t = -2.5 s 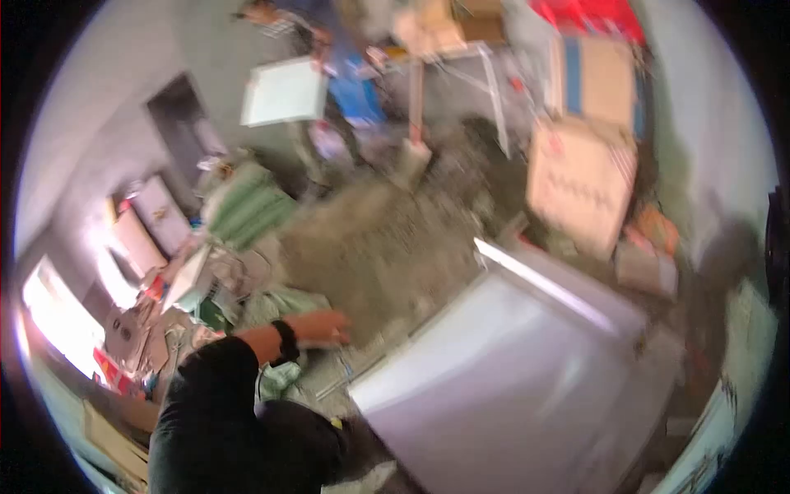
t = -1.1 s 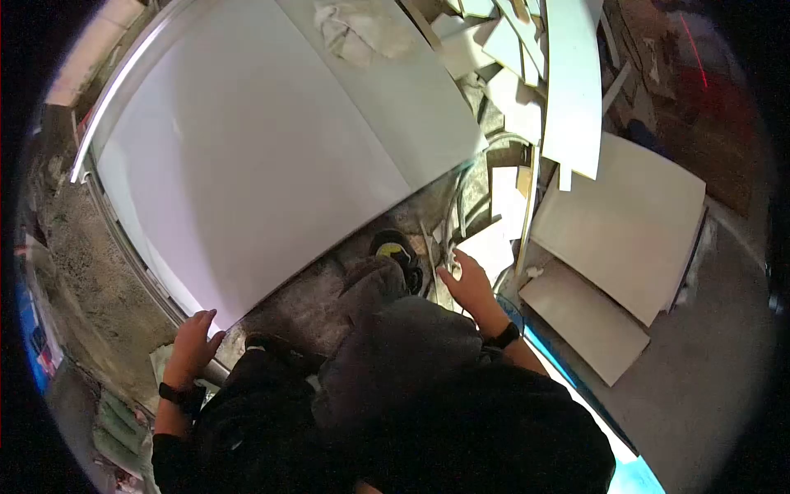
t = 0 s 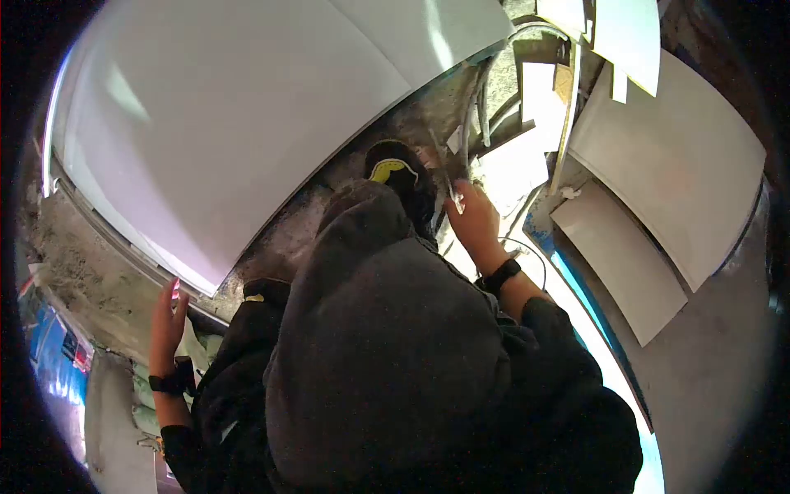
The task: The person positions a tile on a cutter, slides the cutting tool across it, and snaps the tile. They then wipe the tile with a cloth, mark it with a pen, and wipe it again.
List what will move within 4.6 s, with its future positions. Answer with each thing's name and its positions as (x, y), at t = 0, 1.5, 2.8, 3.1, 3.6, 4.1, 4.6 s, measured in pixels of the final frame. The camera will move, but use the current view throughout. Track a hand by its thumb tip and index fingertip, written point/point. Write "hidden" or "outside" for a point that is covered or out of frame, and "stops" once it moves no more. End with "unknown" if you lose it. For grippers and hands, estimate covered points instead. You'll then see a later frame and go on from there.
large white tile: (216, 105) (216, 105) (216, 105) (216, 105) (263, 109) (257, 113) (254, 111)
thin pen-like tool with blue bands: (442, 169) (339, 199) (446, 94) (452, 37) (388, 198) (356, 86) (327, 90)
left hand: (184, 298)/(176, 280) (355, 221)/(350, 229) (322, 202)/(307, 165) (213, 273)/(197, 272) (202, 274)/(208, 277) (197, 273)/(206, 283) (202, 259)/(200, 277)
right hand: (453, 202)/(462, 187) (401, 147)/(406, 129) (444, 141)/(457, 115) (450, 88)/(461, 66) (422, 188)/(406, 162) (383, 99)/(375, 66) (358, 110)/(362, 57)

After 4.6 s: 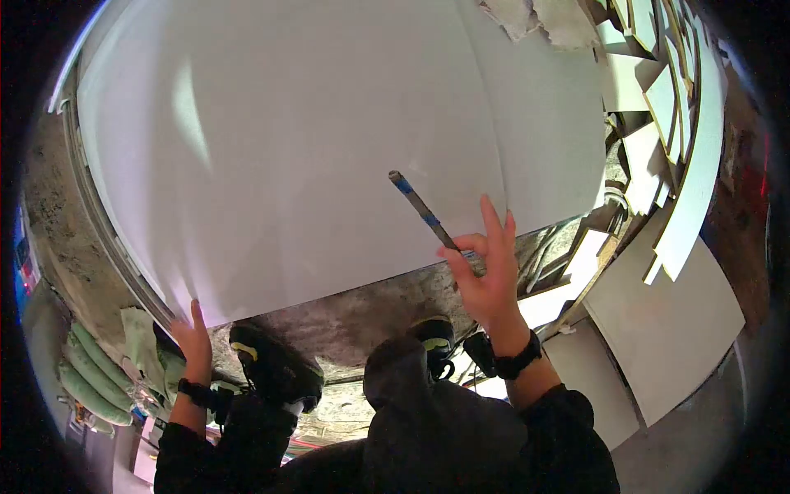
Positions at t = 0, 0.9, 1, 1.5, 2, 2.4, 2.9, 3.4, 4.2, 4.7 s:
large white tile: (290, 142) (351, 204) (348, 212) (346, 208) (340, 208) (346, 214) (336, 202) (329, 182) (283, 150) (283, 150)
thin pen-like tool with blue bands: (426, 215) (515, 268) (517, 270) (511, 273) (495, 282) (493, 289) (480, 275) (478, 275) hidden hidden
left hand: (194, 301)/(185, 312) (378, 305)/(384, 266) (389, 290)/(401, 255) (431, 280)/(456, 258) (454, 282)/(487, 266) (461, 296)/(490, 285) (460, 285)/(482, 278) (461, 278)/(477, 273) (409, 277)/(430, 247) (198, 275)/(175, 295)
right hand: (450, 253)/(480, 200) (512, 305)/(533, 278) (511, 307)/(530, 283) (507, 305)/(526, 285) (495, 317)/(514, 292) (498, 310)/(514, 282) (490, 280)/(507, 252) (490, 272)/(507, 250) (532, 240)/(566, 224) (530, 171)/(577, 169)

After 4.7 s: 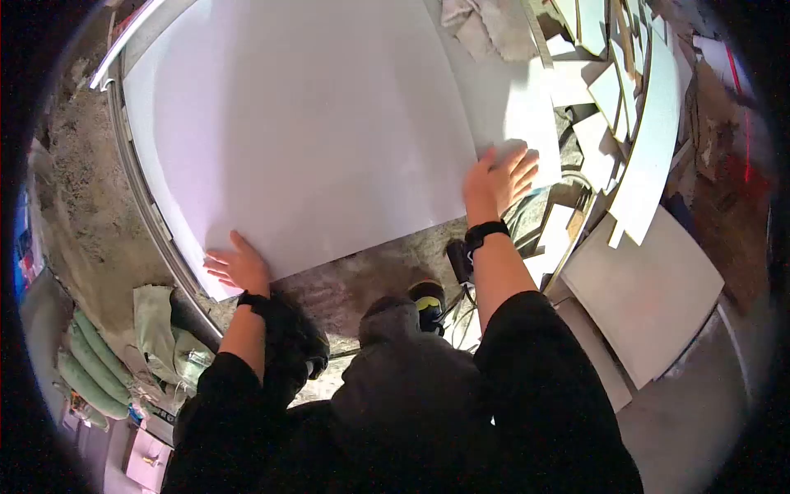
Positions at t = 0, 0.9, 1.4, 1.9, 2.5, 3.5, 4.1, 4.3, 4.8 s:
crumpled off-white cloth: (486, 27) (486, 27) (486, 27) (486, 27) (462, 5) (492, 169) (483, 171) (485, 171) (488, 183)
right hand: (493, 151)/(529, 148) (494, 153)/(523, 143) (495, 156)/(525, 147) (495, 158)/(522, 147) (469, 14)/outside (509, 146)/(540, 160) (507, 147)/(533, 155) (512, 157)/(535, 170) (514, 157)/(537, 169)

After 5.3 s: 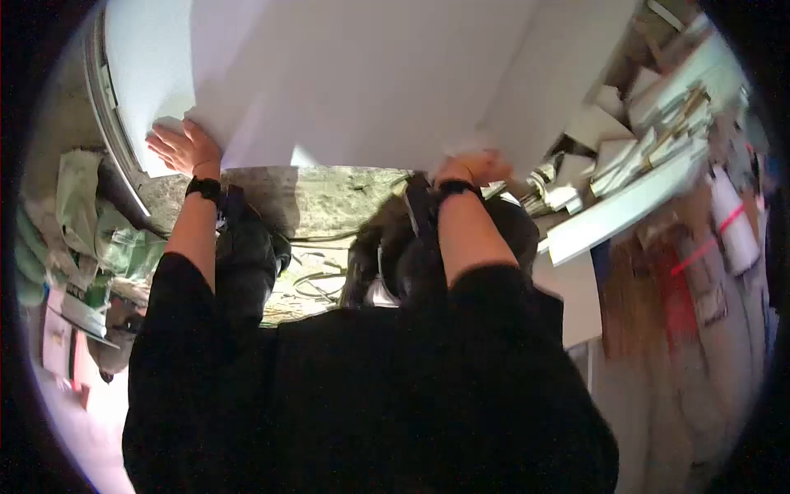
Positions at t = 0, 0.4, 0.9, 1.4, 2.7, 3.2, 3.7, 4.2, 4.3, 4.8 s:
crumpled off-white cloth: (469, 148) (467, 154) (468, 170) (470, 159) (523, 161) (469, 132) (479, 133) (471, 140) (472, 143) (476, 146)
right hand: (460, 158)/(484, 155) (487, 162)/(505, 169) (489, 164)/(509, 174) (499, 163)/(507, 168) (562, 171)/(568, 164) (494, 144)/(530, 149) (496, 155)/(508, 174) (497, 159)/(509, 169) (497, 162)/(510, 173) (498, 155)/(511, 167)

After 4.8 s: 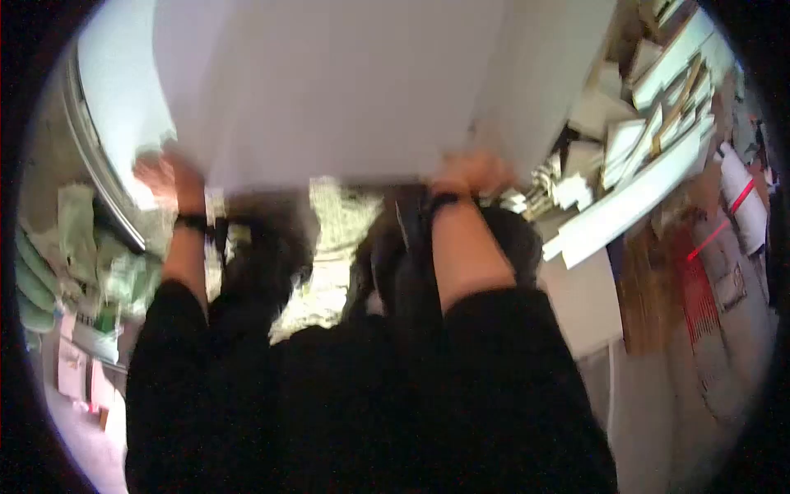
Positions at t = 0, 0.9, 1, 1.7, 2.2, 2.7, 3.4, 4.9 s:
right hand: (498, 157)/(514, 168) (497, 164)/(513, 170) (495, 163)/(512, 170) (494, 159)/(511, 166) (486, 154)/(495, 155) (462, 150)/(451, 163) (498, 156)/(515, 168) (336, 89)/(399, 53)

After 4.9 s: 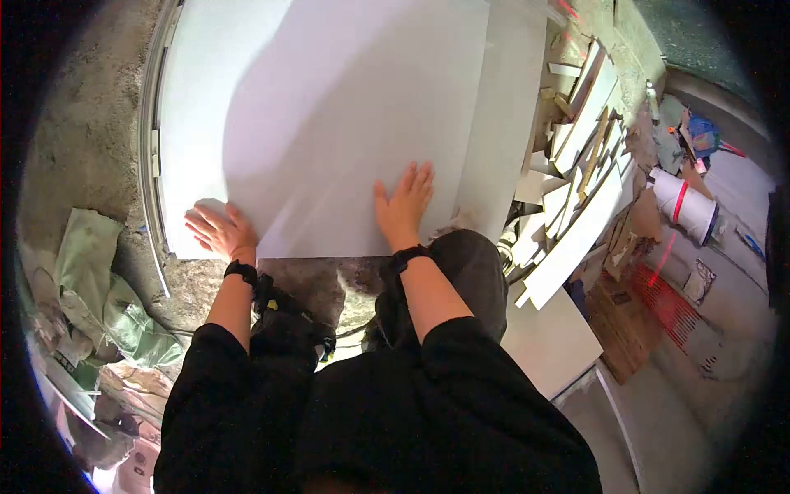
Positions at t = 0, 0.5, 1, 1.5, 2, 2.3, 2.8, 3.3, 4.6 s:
crumpled off-white cloth: (454, 224) (454, 224) (454, 224) (462, 237) (455, 226) (454, 226) (505, 233) (463, 216) (461, 236)
right hand: (381, 183)/(418, 163) (384, 175)/(418, 149) (487, 244)/(489, 241) (475, 219)/(461, 208) (468, 223)/(483, 235) (469, 221)/(483, 233) (532, 235)/(547, 236) (472, 218)/(487, 223) (472, 235)/(484, 211)

